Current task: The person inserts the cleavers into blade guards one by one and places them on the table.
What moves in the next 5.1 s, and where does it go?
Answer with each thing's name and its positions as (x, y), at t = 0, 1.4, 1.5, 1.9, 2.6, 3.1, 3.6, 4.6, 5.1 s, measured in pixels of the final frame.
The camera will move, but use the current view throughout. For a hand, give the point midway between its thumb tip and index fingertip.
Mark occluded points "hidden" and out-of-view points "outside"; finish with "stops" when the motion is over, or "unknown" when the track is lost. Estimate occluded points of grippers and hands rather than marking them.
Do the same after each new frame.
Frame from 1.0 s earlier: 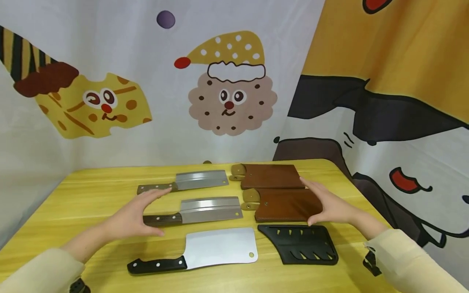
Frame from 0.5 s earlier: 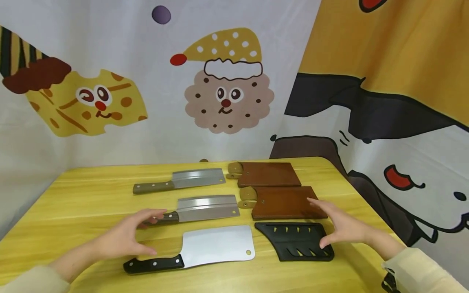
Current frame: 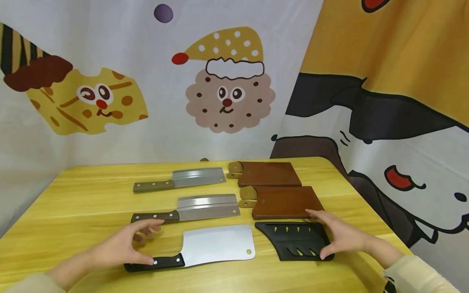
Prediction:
black-handled cleaver: (197, 250) (192, 243) (190, 245) (191, 231) (196, 228) (195, 227) stops
black slotted blade guard: (298, 241) (299, 242) (300, 240) (297, 228) (293, 221) stops
left hand: (160, 241) (154, 261) (152, 261) (151, 248) (156, 243) (155, 243) (155, 240) stops
right hand: (313, 233) (314, 241) (314, 239) (312, 229) (308, 222) stops

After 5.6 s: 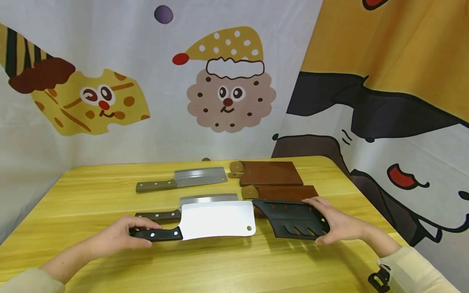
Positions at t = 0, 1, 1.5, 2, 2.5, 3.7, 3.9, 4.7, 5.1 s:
black-handled cleaver: (195, 224) (212, 222) (222, 223) (228, 224) (229, 236) (230, 253) stops
black slotted blade guard: (293, 220) (283, 217) (273, 219) (257, 217) (259, 230) (262, 245) stops
left hand: (156, 237) (176, 235) (188, 234) (197, 233) (200, 246) (184, 217) (176, 210) (166, 214) (165, 219)
right hand: (309, 220) (300, 219) (290, 220) (275, 217) (276, 230) (287, 206) (291, 196) (296, 200) (297, 205)

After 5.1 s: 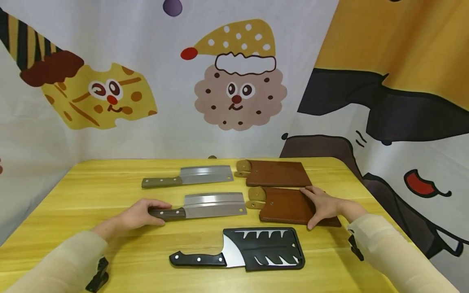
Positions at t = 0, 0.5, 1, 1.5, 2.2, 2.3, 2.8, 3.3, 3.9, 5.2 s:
cleaver with dark brown wooden handle: (195, 208) (195, 208) (192, 210) (186, 200) (194, 195) (194, 195) (201, 197) (207, 197) (213, 196) (214, 198)
brown leather blade sheath: (292, 205) (298, 206) (296, 207) (296, 207) (298, 206) (298, 206) (294, 205) (288, 203) (277, 199) (254, 198)
left hand: (170, 217) (170, 217) (167, 218) (158, 209) (164, 202) (166, 202) (171, 203) (178, 202) (186, 201) (209, 199)
right hand: (305, 208) (304, 209) (305, 209) (305, 206) (305, 204) (305, 204) (302, 204) (297, 202) (288, 198) (264, 198)

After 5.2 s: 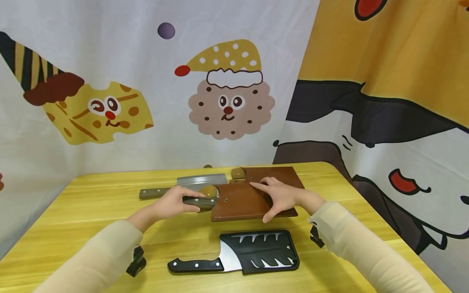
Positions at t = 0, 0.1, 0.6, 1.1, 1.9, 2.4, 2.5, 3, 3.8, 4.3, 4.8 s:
cleaver with dark brown wooden handle: (210, 203) (208, 202) (207, 203) (207, 210) (205, 216) stops
brown leather blade sheath: (246, 201) (242, 201) (240, 202) (239, 209) (239, 214) stops
left hand: (204, 205) (206, 204) (206, 206) (206, 212) (192, 200) (173, 187) (171, 186) (166, 188) (164, 193) stops
right hand: (257, 201) (255, 201) (253, 203) (250, 209) (257, 194) (270, 178) unknown

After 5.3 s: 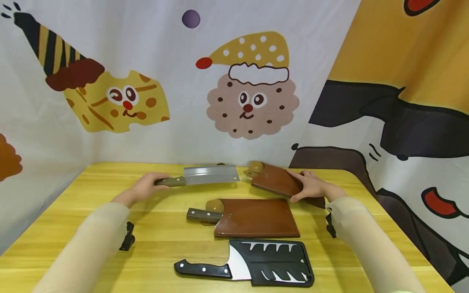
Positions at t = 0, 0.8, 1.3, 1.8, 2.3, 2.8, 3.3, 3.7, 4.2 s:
cleaver with olive-brown wooden handle: (193, 177) (196, 173) (196, 176) (205, 178) (214, 178) (220, 180) (223, 182) (216, 185) (215, 181)
brown leather blade sheath: (281, 182) (279, 184) (273, 185) (269, 186) (265, 185) (258, 186) (254, 186) (251, 187) (248, 183)
left hand: (172, 183) (173, 178) (173, 181) (182, 182) (192, 182) (201, 184) (206, 185) (210, 186) (214, 182)
right hand: (291, 186) (289, 188) (283, 189) (279, 188) (274, 187) (267, 186) (262, 186) (258, 188) (255, 184)

